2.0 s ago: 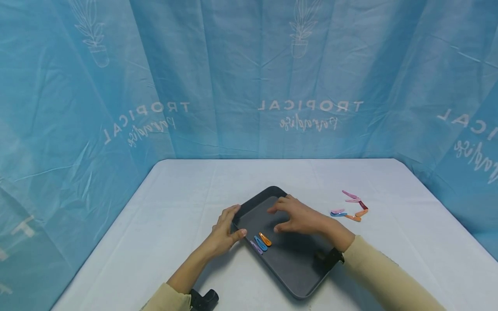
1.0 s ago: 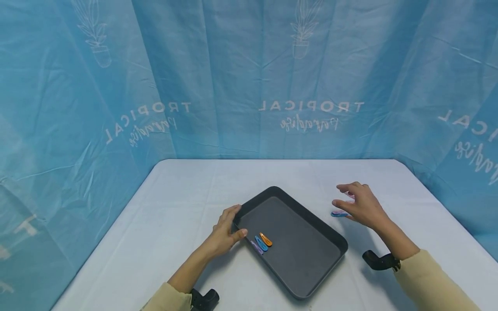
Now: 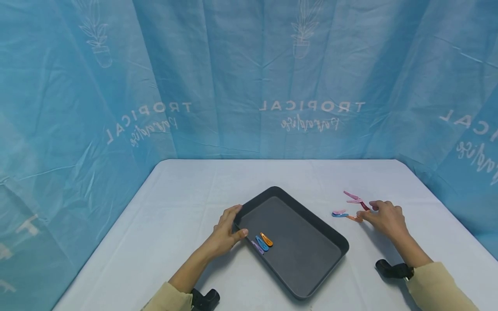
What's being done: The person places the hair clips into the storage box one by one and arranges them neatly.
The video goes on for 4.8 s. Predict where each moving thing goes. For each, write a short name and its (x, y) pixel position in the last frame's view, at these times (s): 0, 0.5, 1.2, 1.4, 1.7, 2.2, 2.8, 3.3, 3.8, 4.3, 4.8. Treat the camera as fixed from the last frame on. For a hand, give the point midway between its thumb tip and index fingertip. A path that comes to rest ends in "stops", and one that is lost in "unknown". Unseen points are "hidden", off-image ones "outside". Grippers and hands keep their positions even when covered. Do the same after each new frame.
orange hair clip: (362, 213) (363, 213) (362, 213) (361, 213) (356, 208) (339, 198) (313, 192) (295, 197) (282, 204) (273, 216) (270, 229)
right hand: (357, 209) (358, 215) (356, 214) (355, 214) (349, 208) (332, 198) (305, 193) (287, 198) (275, 205) (267, 217) (264, 229)

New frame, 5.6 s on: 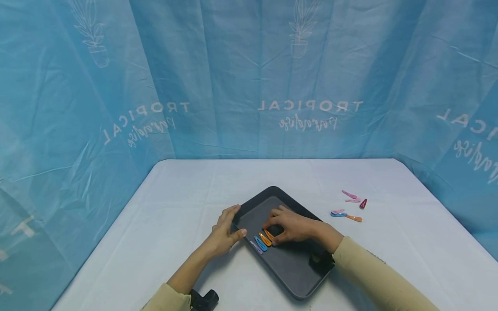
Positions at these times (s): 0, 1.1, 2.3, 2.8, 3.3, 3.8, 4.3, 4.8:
right hand: (261, 236) (263, 230) (321, 189) (341, 189) (353, 196) (358, 201) (357, 204) (356, 205)

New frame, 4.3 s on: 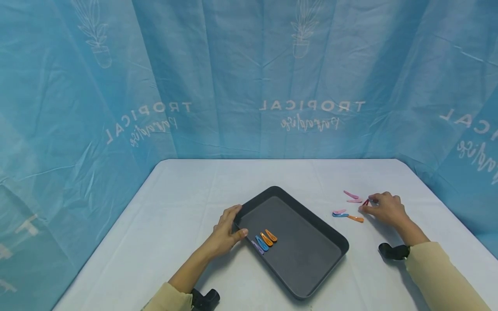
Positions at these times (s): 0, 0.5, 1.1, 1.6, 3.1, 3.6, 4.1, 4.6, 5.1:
red hair clip: (366, 203) (365, 203) (366, 203) (365, 201) (312, 191) (292, 204) (281, 216) (276, 224) (275, 230)
right hand: (359, 204) (358, 206) (359, 205) (356, 202) (305, 193) (285, 205) (274, 215) (269, 224) (267, 229)

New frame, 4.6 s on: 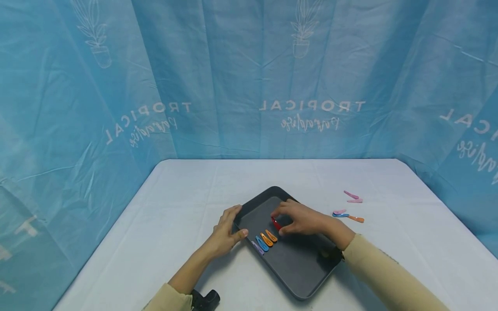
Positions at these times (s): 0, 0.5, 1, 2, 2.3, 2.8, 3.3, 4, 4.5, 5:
right hand: (269, 224) (268, 230) (267, 232) (267, 232) (270, 221) (292, 200) (320, 198) (336, 212) (339, 216) (332, 212)

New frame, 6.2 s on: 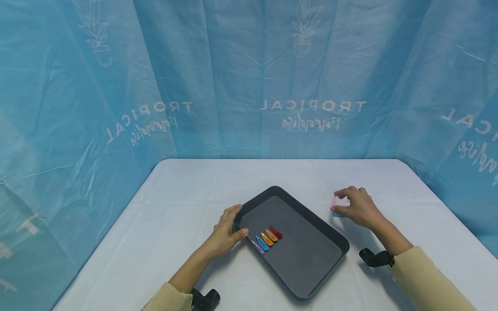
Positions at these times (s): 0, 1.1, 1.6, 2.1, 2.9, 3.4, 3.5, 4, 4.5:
light pink hair clip: (334, 200) (298, 201) (283, 209) (280, 223) (279, 228) stops
right hand: (327, 201) (289, 201) (276, 209) (273, 222) (272, 228) (272, 229) (272, 229) (274, 224) (294, 205)

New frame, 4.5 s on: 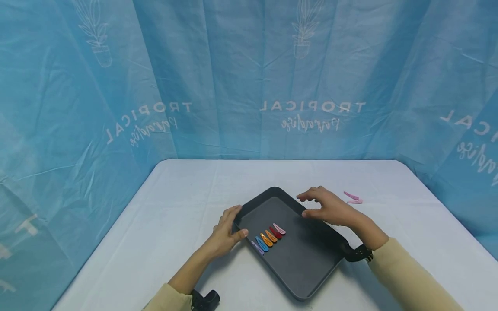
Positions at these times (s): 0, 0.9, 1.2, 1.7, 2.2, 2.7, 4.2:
blue hair clip: (340, 216) (340, 216) (339, 216) (340, 215) (340, 215) (340, 215) (330, 200)
right hand: (293, 206) (331, 214) (335, 218) (336, 216) (334, 214) (333, 214) (323, 200)

